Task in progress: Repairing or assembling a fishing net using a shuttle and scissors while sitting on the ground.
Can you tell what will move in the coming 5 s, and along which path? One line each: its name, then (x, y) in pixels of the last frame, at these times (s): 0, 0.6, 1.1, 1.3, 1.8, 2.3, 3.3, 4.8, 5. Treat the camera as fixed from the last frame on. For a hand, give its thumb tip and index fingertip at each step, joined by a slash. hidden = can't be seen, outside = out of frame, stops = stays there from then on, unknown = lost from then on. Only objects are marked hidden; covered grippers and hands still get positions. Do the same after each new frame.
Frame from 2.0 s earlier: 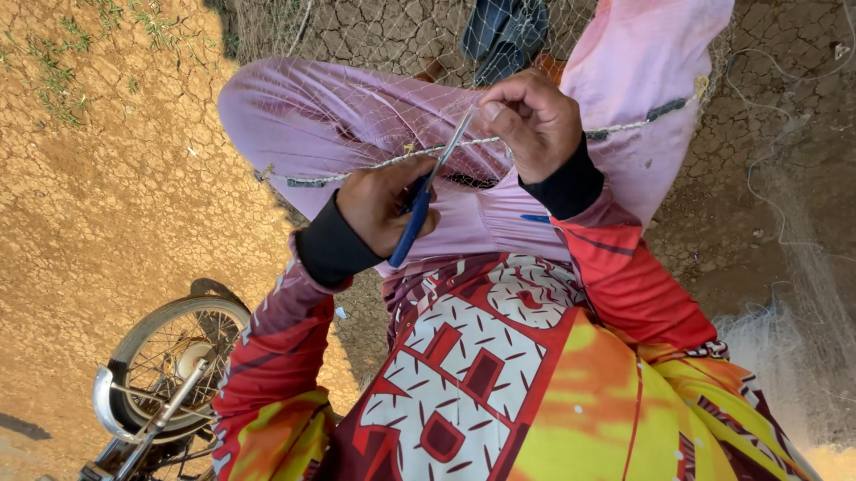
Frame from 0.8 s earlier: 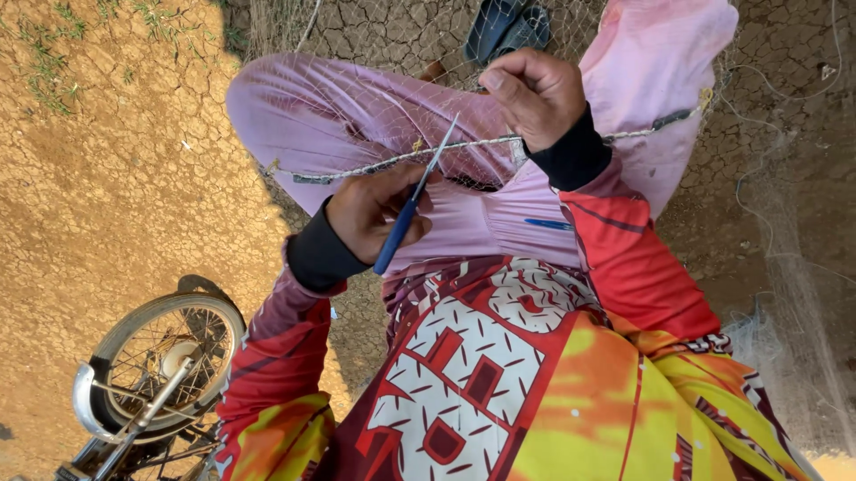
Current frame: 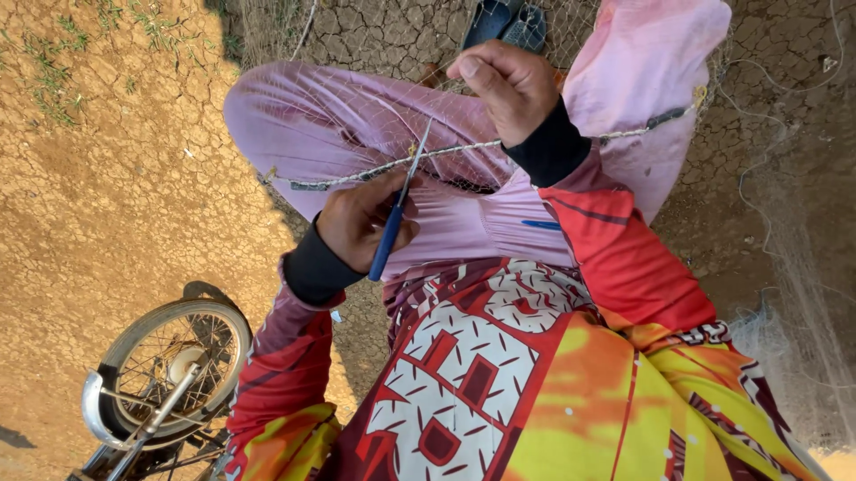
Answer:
blue-handled scissors: (400, 203) (437, 187) (448, 172) (449, 168) (356, 191) (373, 207) (410, 210) (429, 225) (432, 221)
fishing net with weighted rope: (439, 96) (449, 97) (437, 95) (437, 97) (444, 99) (425, 108) (436, 101) stops
left hand: (408, 233)/(416, 185) (439, 218)/(446, 161) (440, 195)/(447, 145) (443, 194)/(445, 140) (372, 228)/(384, 168) (384, 245)/(400, 190) (419, 243)/(434, 197) (427, 262)/(454, 222) (435, 256)/(459, 217)
right hand: (466, 67)/(452, 78) (493, 105)/(487, 112) (496, 114)/(492, 118) (494, 118)/(489, 122) (592, 34)/(580, 47) (417, 81)/(422, 43) (455, 67)/(457, 65) (491, 96)/(487, 56) (496, 84)/(494, 79)

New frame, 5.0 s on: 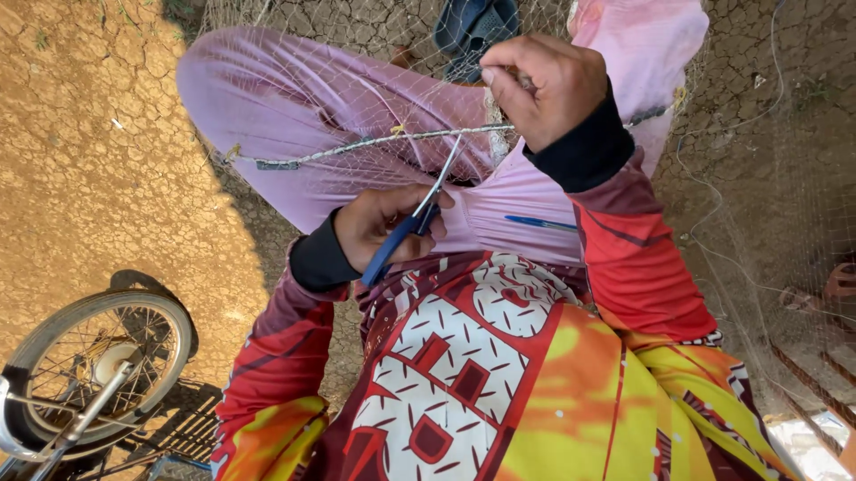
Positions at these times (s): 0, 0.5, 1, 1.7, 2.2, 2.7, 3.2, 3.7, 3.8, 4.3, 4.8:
blue-handled scissors: (419, 211) (443, 191) (448, 195) (451, 187) (478, 173) (502, 148) (498, 147) (445, 244) (407, 283) (400, 267) (384, 270)
blue netting shuttle: (544, 223) (544, 223) (544, 223) (544, 223) (544, 223) (544, 223) (544, 223) (544, 223) (544, 223) (549, 226) (448, 226)
left hand: (421, 248)/(447, 208) (443, 227)/(464, 181) (444, 234)/(465, 186) (437, 228)/(455, 188) (468, 217)/(478, 178) (486, 192)/(482, 122) (483, 194)/(478, 124) (433, 270)/(433, 217) (396, 312)/(395, 249) (384, 287)/(395, 271) (451, 214)/(473, 215)
right hand: (494, 73)/(493, 68) (511, 80)/(508, 82) (505, 66)/(507, 73) (489, 39)/(485, 26) (514, 57)/(519, 60) (518, 99)/(519, 97) (519, 100)/(514, 98) (557, 152)/(560, 152) (583, 175)/(591, 176) (554, 239)/(560, 230) (481, 260)/(483, 249)

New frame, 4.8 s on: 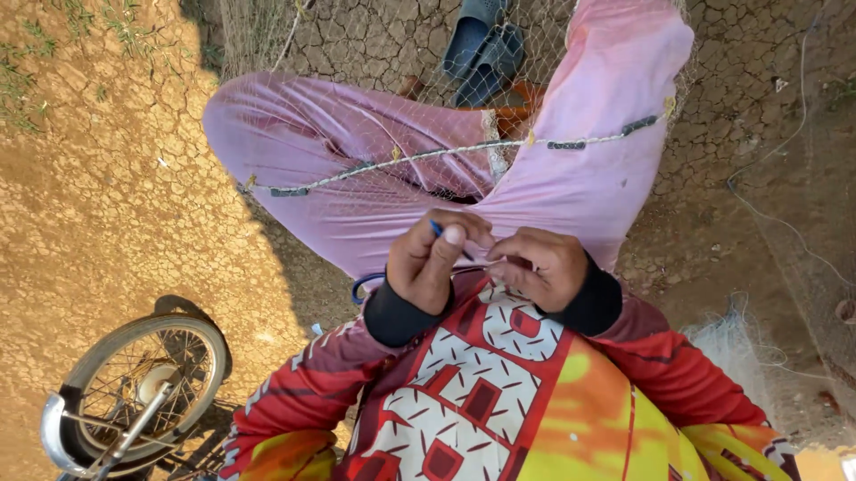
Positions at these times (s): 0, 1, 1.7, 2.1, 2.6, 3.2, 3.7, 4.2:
blue netting shuttle: (451, 240) (383, 172) (424, 116) (418, 120) (495, 111) (642, 326) (733, 389) (763, 405)
fishing net with weighted rope: (435, 104) (404, 92) (451, 72) (460, 72) (448, 60) (415, 84) (421, 78) (414, 83)
left hand: (456, 229)/(479, 229) (389, 187)/(392, 164) (409, 121)/(424, 118) (411, 121)/(416, 121) (519, 128)/(531, 91) (645, 318)/(673, 303) (732, 363)/(772, 363) (789, 411)/(846, 421)
right hand: (492, 273)/(493, 261) (445, 73)/(434, 48) (438, 114)/(441, 105) (437, 118)/(435, 112) (452, 131)/(448, 101) (471, 150)/(466, 128) (485, 138)/(478, 118) (472, 145)/(462, 123)

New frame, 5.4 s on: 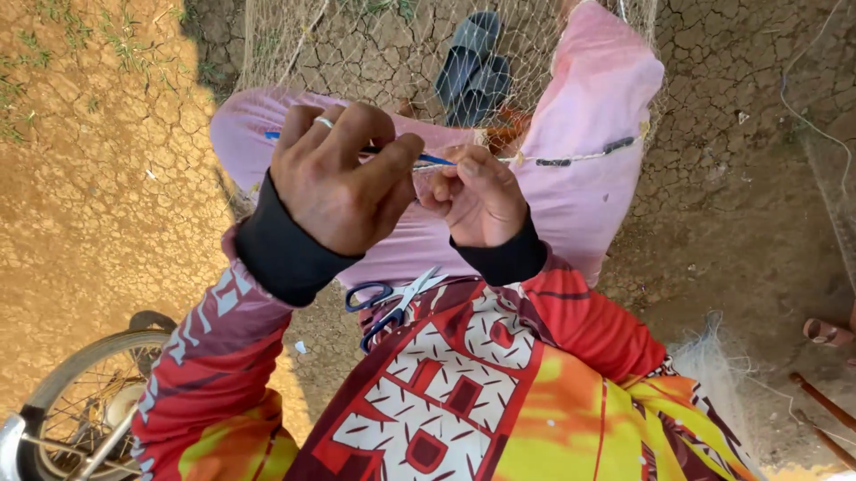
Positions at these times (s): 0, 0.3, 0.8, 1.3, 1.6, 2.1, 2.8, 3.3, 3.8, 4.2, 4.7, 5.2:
blue netting shuttle: (365, 150) (379, 146) (444, 158) (402, 289) (407, 247) (449, 268) (438, 122) (388, 123) (483, 150) (320, 204) (406, 225) (439, 241)
fishing net with weighted rope: (441, 102) (443, 103) (451, 93) (442, 110) (434, 125) (422, 121) (456, 70) (467, 84) (460, 77) (447, 99) (443, 98) (457, 91)
left hand: (407, 156)/(414, 138) (413, 159)/(420, 136) (460, 181)/(465, 127) (411, 290)/(422, 271) (417, 252)/(419, 233) (465, 272)/(477, 252) (450, 138)/(456, 96) (431, 125)/(430, 113) (513, 182)/(519, 152) (324, 218)/(345, 202) (420, 237)/(434, 223) (438, 239)/(449, 235)
right hand: (466, 169)/(456, 154) (466, 172)/(460, 169) (462, 173)/(454, 167) (451, 160)/(446, 162) (459, 166)/(452, 165) (454, 166)/(450, 161) (464, 151)/(461, 141) (470, 160)/(466, 147) (453, 167)/(455, 144) (449, 143)/(447, 149) (449, 160)/(454, 172) (452, 156)/(448, 163)

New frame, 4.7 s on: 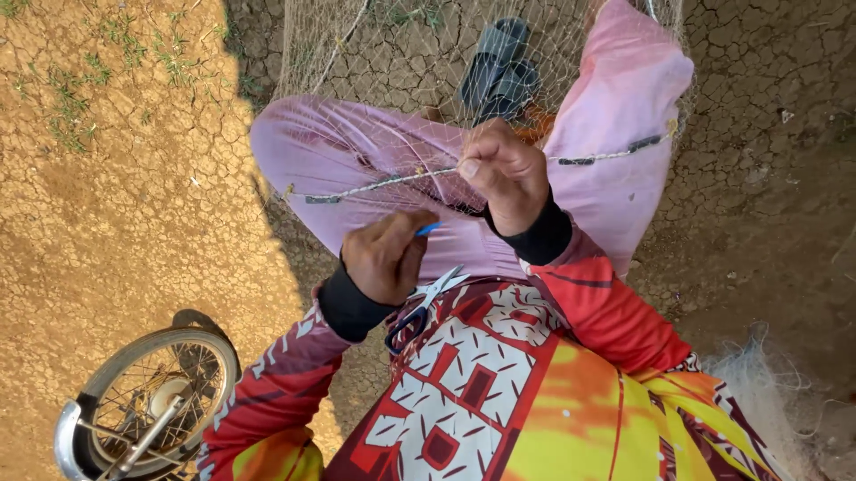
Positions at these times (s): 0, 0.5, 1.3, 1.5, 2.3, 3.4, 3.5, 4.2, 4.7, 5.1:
blue netting shuttle: (420, 232) (453, 248) hidden hidden hidden (459, 186) (435, 176) (500, 173) (495, 335) (485, 328)
fishing net with weighted rope: (452, 107) (466, 99) (519, 96) (528, 96) (537, 76) (481, 84) (487, 86) (484, 81) (447, 108) (431, 116)
left hand: (434, 244)/(447, 230) (451, 246)/(462, 241) (471, 101)/(463, 92) (485, 105)/(470, 105) (517, 146)/(523, 126) (495, 206)/(521, 178) (474, 191)/(488, 163) (510, 192)/(515, 146) (500, 339)/(512, 324) (483, 330)/(495, 318)
right hand: (460, 168)/(466, 179) (463, 163)/(459, 171) (438, 203)/(435, 193) (441, 207)/(438, 196) (432, 218)/(430, 208) (506, 165)/(499, 166) (505, 170)/(502, 168) (496, 172)/(489, 176) (489, 180)/(487, 180) (501, 169)/(497, 164)

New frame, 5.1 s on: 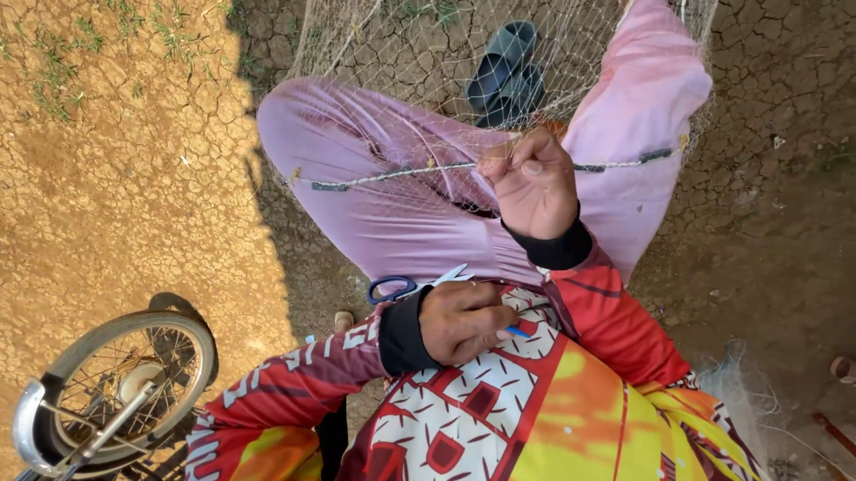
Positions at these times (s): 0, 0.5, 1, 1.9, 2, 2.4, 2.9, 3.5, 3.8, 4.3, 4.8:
blue netting shuttle: (504, 327) (492, 310) (593, 375) (439, 137) (446, 138) (528, 131) (430, 182) (441, 226) (451, 151) (432, 35) (626, 252)
fishing net with weighted rope: (461, 107) (461, 107) (449, 107) (495, 84) (496, 84) (495, 74) (477, 93) (482, 98) (506, 98) (555, 94) (520, 86)
left hand: (503, 330)/(514, 318) (488, 315)/(501, 305) (583, 382)/(600, 374) (472, 144)/(482, 111) (475, 150)/(494, 110) (538, 154)/(546, 108) (451, 194)/(466, 167) (427, 230)/(433, 230) (441, 153)/(451, 138) (523, 78)/(497, 101) (637, 257)/(659, 256)
right hand: (528, 168)/(524, 163) (523, 157)/(507, 162) (509, 183)/(545, 148) (525, 165)/(553, 117) (525, 164)/(553, 118) (515, 151)/(550, 111) (486, 136)/(543, 88) (458, 179)/(451, 175) (464, 177)/(459, 167) (465, 197)/(460, 189) (505, 162)/(513, 146)

